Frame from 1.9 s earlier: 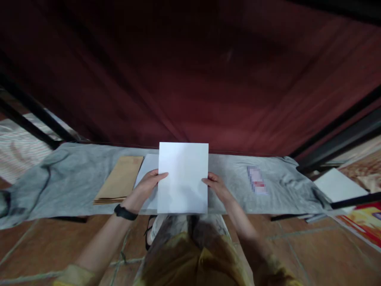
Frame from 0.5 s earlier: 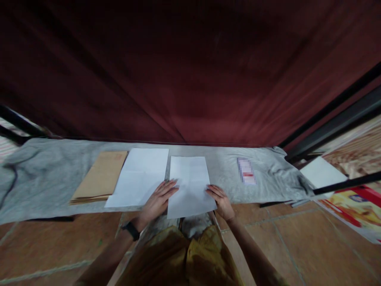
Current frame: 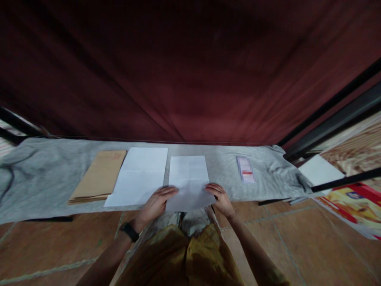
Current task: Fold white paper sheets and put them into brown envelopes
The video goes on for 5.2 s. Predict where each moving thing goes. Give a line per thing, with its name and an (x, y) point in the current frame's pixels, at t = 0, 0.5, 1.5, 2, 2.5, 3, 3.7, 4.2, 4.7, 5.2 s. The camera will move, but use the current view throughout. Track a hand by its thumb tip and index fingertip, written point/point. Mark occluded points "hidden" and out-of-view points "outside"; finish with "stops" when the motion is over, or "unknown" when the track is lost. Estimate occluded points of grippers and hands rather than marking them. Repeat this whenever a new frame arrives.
white paper sheet: (189, 183) (190, 183) (190, 172) (190, 170) stops
left hand: (163, 200)/(179, 192) (167, 201)/(182, 193) (173, 176)/(170, 176) (173, 170)/(170, 171) (174, 167)/(170, 168) (174, 166)/(170, 168) (174, 166)/(169, 169) (174, 166)/(169, 169) (179, 173)/(179, 167) (187, 178)/(184, 168)
right hand: (211, 196)/(204, 191) (208, 195)/(201, 190) (208, 176)/(207, 178) (206, 172)/(208, 174) (205, 169)/(209, 171) (206, 168)/(209, 171) (207, 168)/(210, 169) (191, 177)/(191, 168) (189, 177)/(191, 168) (194, 175)/(195, 167)

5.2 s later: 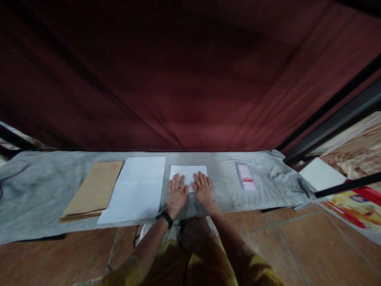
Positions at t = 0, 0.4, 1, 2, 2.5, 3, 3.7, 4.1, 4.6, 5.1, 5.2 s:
white paper sheet: (188, 178) (188, 178) (187, 178) (192, 177) (187, 190) (194, 187) (193, 185) (193, 184) stops
left hand: (187, 187)/(183, 177) (188, 187)/(183, 177) (187, 187)/(183, 177) (186, 187)/(184, 177) (196, 190)/(196, 181) (185, 190)/(186, 181) (183, 201)/(187, 198) (182, 192)/(181, 197) (181, 185)/(180, 188) (181, 182)/(179, 184) (181, 181)/(178, 184)
right hand: (194, 184)/(195, 175) (205, 179)/(208, 170) (195, 175)/(195, 167) (206, 172)/(204, 173) (202, 193)/(202, 195) (206, 197)/(208, 197) (211, 203)/(209, 196) (207, 192)/(206, 198) (205, 184)/(206, 185) (205, 181)/(207, 181) (205, 180)/(207, 181)

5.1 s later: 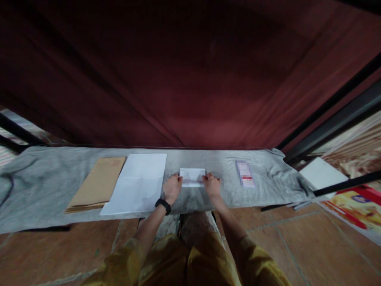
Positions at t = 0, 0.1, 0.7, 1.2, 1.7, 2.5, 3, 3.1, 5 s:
left hand: (181, 178)/(179, 181) (181, 177)/(179, 180) (181, 175)/(178, 178) (162, 185)/(156, 176) (181, 187)/(183, 178) (188, 191)/(189, 180) (178, 187)/(175, 175) (171, 187)/(164, 176) unknown
right hand: (204, 177)/(206, 178) (204, 176)/(206, 178) (204, 174)/(207, 176) (204, 174)/(206, 176) (203, 174)/(207, 176) (201, 174)/(203, 171) (186, 184)/(188, 174) stops

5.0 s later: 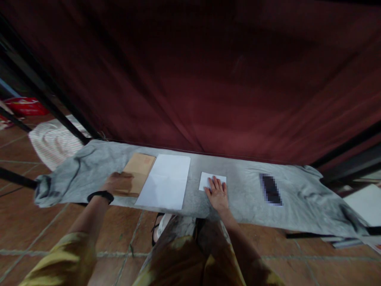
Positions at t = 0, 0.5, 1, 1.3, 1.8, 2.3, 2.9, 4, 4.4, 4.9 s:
white paper sheet: (213, 183) (213, 182) (212, 183) (214, 183) (213, 182) (214, 182) (214, 182) (215, 183) (217, 185) (213, 196)
right hand: (207, 189)/(210, 180) (207, 189)/(210, 180) (207, 188)/(210, 179) (209, 188)/(210, 179) (218, 186)/(220, 178) (213, 184)/(213, 176) (215, 187)/(216, 179) (216, 195)/(214, 184) (224, 184)/(221, 185) (222, 189)/(220, 187)

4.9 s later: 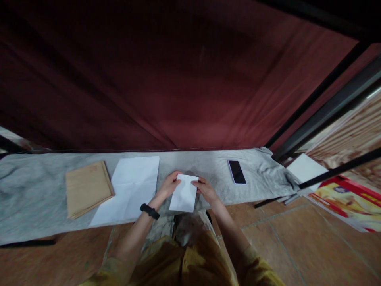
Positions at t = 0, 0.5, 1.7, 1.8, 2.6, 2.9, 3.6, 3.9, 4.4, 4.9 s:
white paper sheet: (185, 192) (190, 178) (187, 182) (186, 182) (186, 181) (188, 180) (187, 182) (188, 182) (185, 181) (188, 172)
left hand: (181, 181)/(183, 176) (184, 193)/(191, 183) (181, 194)/(180, 181) (180, 193)/(179, 181) (184, 187)/(182, 176) (183, 187)/(182, 176) (181, 188)/(177, 178) (184, 191)/(183, 180) (190, 191)/(190, 180) (179, 170)/(184, 169)
right hand: (192, 183)/(191, 182) (198, 180)/(198, 182) (193, 187)/(197, 177) (194, 187)/(197, 177) (190, 183)/(192, 174) (186, 182)/(187, 174) (198, 183)/(200, 174) (202, 183)/(201, 176) (198, 182)/(196, 178) (202, 177)/(200, 173)

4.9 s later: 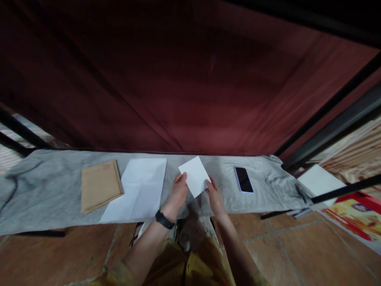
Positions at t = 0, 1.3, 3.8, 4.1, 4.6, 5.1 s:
white paper sheet: (195, 176) (194, 189) (191, 190) (192, 191) (190, 190) (196, 191)
brown envelope: (101, 184) (101, 184) hidden hidden (122, 181) (154, 183)
left hand: (186, 174)/(191, 173) (181, 191)/(183, 191) unknown
right hand: (209, 182)/(206, 178) (196, 195)/(197, 185) (198, 197)/(201, 187) (198, 198)/(201, 187) (191, 193)/(194, 184) (174, 193)/(172, 192)

